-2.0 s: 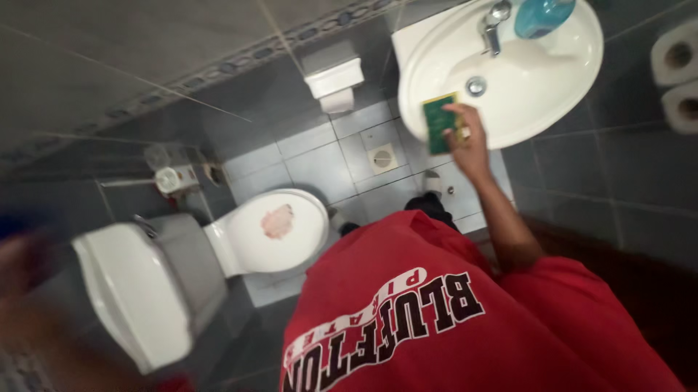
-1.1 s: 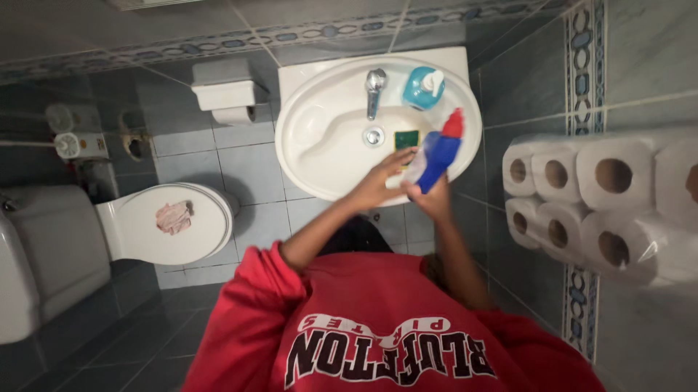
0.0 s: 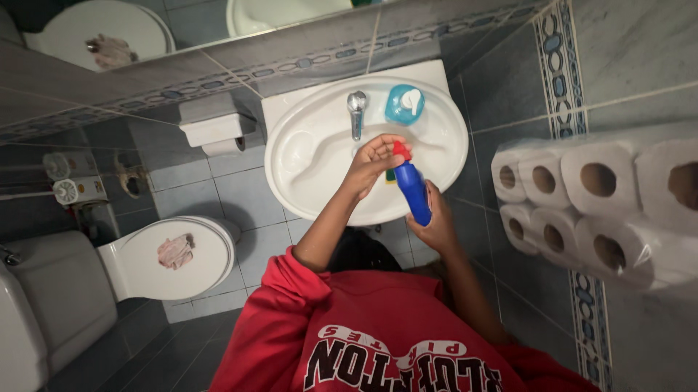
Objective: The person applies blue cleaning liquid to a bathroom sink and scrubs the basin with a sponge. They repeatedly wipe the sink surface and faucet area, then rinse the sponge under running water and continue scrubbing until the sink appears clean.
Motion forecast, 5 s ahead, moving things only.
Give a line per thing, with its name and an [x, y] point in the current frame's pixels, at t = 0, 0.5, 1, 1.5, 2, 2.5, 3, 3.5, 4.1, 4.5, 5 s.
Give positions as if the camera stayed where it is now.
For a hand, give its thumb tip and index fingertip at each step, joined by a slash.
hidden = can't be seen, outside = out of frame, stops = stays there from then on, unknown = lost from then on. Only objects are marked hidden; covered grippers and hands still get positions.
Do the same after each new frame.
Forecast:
blue cleaner bottle: [413, 193] [448, 203] [457, 210] [448, 206] [222, 280] outside [209, 318] [380, 213] [453, 133] [448, 115] [400, 117]
red bottle cap: [400, 151] hidden hidden hidden hidden hidden hidden [266, 245] hidden hidden hidden
turquoise soap pump bottle: [405, 105] [405, 105] [405, 95] [389, 186] [160, 330] outside [17, 375] stops
left hand: [402, 160]/[403, 143] [399, 149]/[388, 154] [424, 113]/[388, 90] [401, 210]/[373, 172] [188, 325]/[150, 332] outside [99, 357]/outside [277, 233]/[268, 224] [339, 223]/[340, 215] [340, 237]/[342, 229] [334, 239]/[336, 231]
right hand: [410, 217]/[427, 182] [430, 228]/[452, 198] [434, 235]/[451, 209] [423, 233]/[432, 202] [237, 310]/[222, 275] outside/[136, 386] [227, 339]/[201, 298] [382, 246]/[390, 214] [453, 161]/[477, 139] [455, 138]/[469, 112] [415, 140]/[423, 115]

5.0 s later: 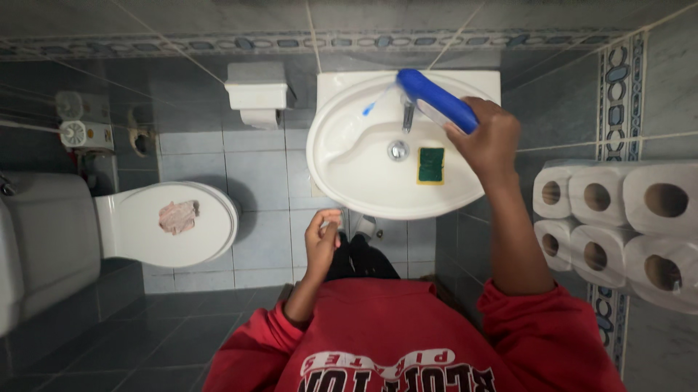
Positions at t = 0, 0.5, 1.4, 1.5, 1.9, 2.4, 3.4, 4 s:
blue cleaner bottle: [436, 102] [494, 139] [468, 148] [449, 154] [470, 127] [418, 149] [421, 215] [497, 173]
left hand: [335, 223]/[338, 215] [325, 213]/[329, 206] [338, 203]/[341, 197] [353, 194]/[356, 188] [412, 188]/[421, 191] [439, 260]/[441, 262] [394, 263]/[400, 260] [394, 259]/[400, 256]
right hand: [446, 129]/[460, 104] [496, 160]/[516, 145] [471, 171]/[489, 153] [455, 177]/[471, 156] [471, 154]/[493, 137] [424, 173]/[442, 151] [431, 233]/[440, 215] [502, 195]/[517, 187]

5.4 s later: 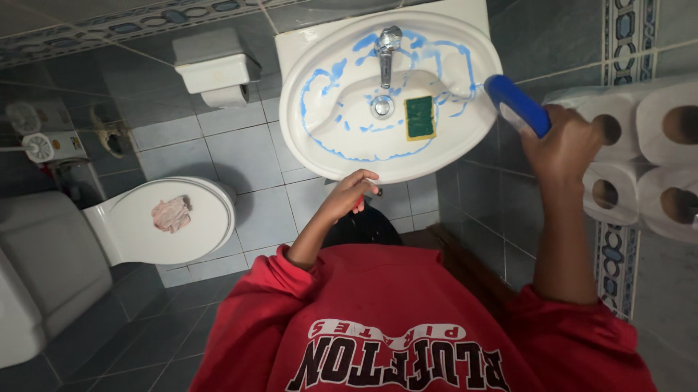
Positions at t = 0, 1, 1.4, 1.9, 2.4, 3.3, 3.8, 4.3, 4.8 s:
blue cleaner bottle: [517, 107] [498, 135] [495, 128] [477, 133] [457, 52] [434, 132] [426, 174] [403, 192] [362, 195]
red bottle cap: [360, 204] hidden hidden hidden [316, 198] [322, 188] [335, 154] [356, 163] [307, 228]
left hand: [368, 184]/[375, 179] [376, 124]/[382, 96] [376, 127]/[378, 98] [357, 144]/[353, 125] [324, 183]/[322, 172] [317, 179]/[323, 169] [316, 140]/[335, 137] [335, 159]/[354, 149] [308, 263]/[315, 190]
right hand: [527, 132]/[542, 125] [501, 158]/[520, 142] [497, 154]/[516, 136] [482, 156]/[502, 137] [465, 84]/[482, 58] [440, 155]/[458, 134] [431, 199]/[446, 179] [407, 218]/[434, 198] [374, 231]/[386, 193]

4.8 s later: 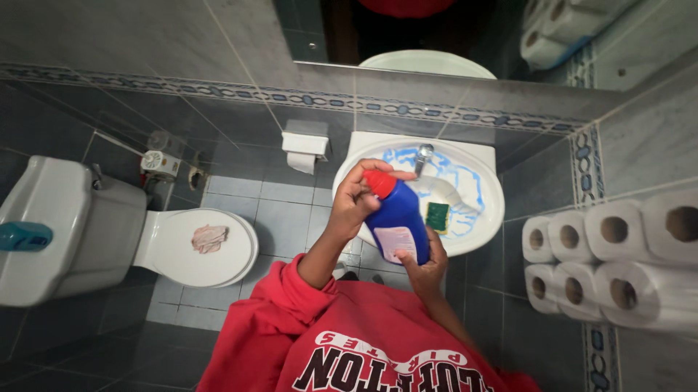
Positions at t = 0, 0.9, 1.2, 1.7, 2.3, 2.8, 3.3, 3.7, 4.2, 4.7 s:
blue cleaner bottle: [397, 223] [361, 248] [387, 181] hidden hidden hidden hidden hidden hidden hidden
red bottle cap: [378, 182] [322, 173] [380, 94] hidden hidden hidden hidden hidden hidden hidden
left hand: [375, 196]/[388, 167] [294, 201]/[334, 181] [330, 97]/[364, 85] [342, 283]/[356, 290] [348, 216]/[358, 216] [418, 165]/[419, 162] [364, 144]/[361, 147] [309, 82]/[307, 88] [452, 293]/[455, 277] [463, 295]/[461, 291]
right hand: [399, 253]/[414, 229] [366, 233]/[334, 252] [407, 166]/[376, 150] unknown

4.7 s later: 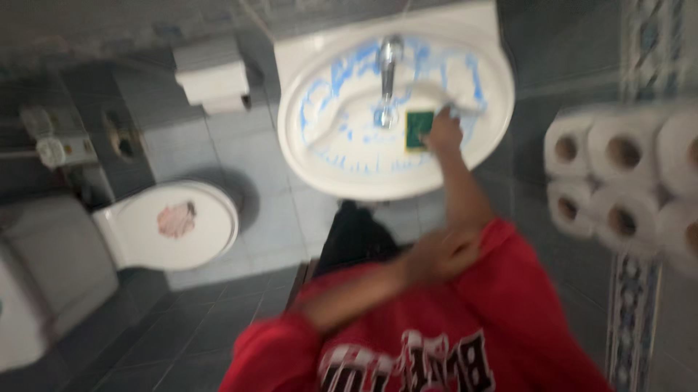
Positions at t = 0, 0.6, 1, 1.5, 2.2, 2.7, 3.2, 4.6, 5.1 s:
green and yellow sponge: [420, 130] [416, 106] [410, 134] [355, 132] [396, 144] [410, 125] [385, 111] [328, 27] [343, 19]
left hand: [471, 252]/[469, 248] [475, 300]/[484, 294] [448, 288]/[460, 280] [366, 234]/[379, 229] [321, 222]/[335, 219] [273, 169]/[278, 164] [262, 148]/[276, 148] [276, 139]/[273, 136] [306, 136]/[289, 123]
right hand: [417, 139]/[447, 110] [426, 128]/[431, 113] [414, 163]/[411, 150] [363, 157]/[356, 144] [407, 163]/[397, 154] [417, 153]/[414, 131] [383, 158]/[372, 128] [346, 105]/[344, 75] [340, 99]/[346, 64]

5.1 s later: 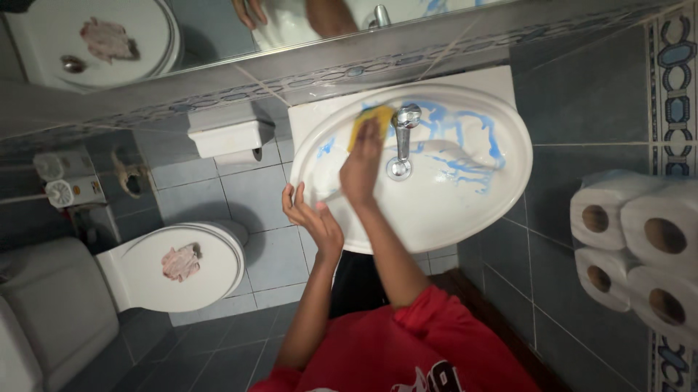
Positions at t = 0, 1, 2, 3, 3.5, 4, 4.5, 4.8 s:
green and yellow sponge: [370, 126] [424, 205] [420, 192] [459, 120] [456, 121] [427, 115] [428, 95] [507, 114]
left hand: [320, 201]/[301, 183] [338, 212]/[325, 191] [335, 221]/[321, 202] [335, 214]/[322, 194] [349, 213]/[336, 194] stops
right hand: [352, 153]/[359, 120] [421, 222]/[418, 205] [430, 192]/[426, 178] [449, 142]/[459, 117] [449, 153]/[466, 126] [433, 147]/[442, 117] [431, 120]/[434, 92] [498, 114]/[507, 92]

